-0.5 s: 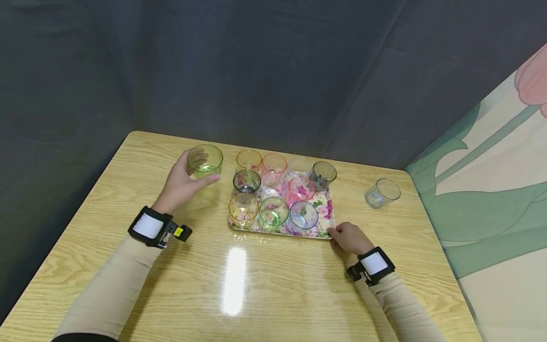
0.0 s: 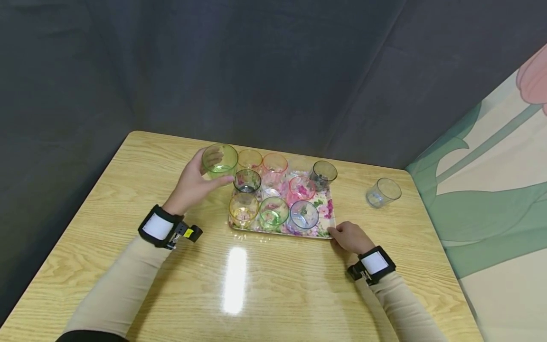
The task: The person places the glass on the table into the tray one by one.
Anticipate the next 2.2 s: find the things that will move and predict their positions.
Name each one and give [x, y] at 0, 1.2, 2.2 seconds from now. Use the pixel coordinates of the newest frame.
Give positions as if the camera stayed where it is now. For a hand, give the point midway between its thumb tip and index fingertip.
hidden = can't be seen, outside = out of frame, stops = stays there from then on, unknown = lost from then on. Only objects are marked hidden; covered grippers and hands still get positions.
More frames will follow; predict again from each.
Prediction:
olive green glass: [220, 162] [298, 200] [296, 200]
left hand: [231, 162] [304, 200] [279, 191]
right hand: [339, 235] [331, 170] [305, 197]

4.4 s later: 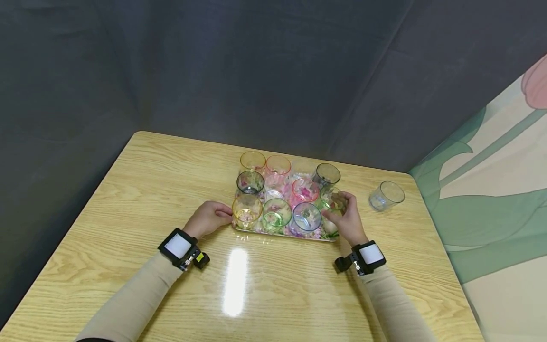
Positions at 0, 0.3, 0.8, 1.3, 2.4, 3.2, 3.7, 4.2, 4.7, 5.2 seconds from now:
clear pale gray glass: [387, 196] [387, 196] [387, 196] [387, 196] [387, 196] [385, 196] [384, 199] [381, 199] [369, 205] [350, 213]
right hand: [337, 201] [337, 200] [337, 199] [357, 195] [417, 185] [391, 191] [391, 194] [388, 195] [375, 201] [354, 211]

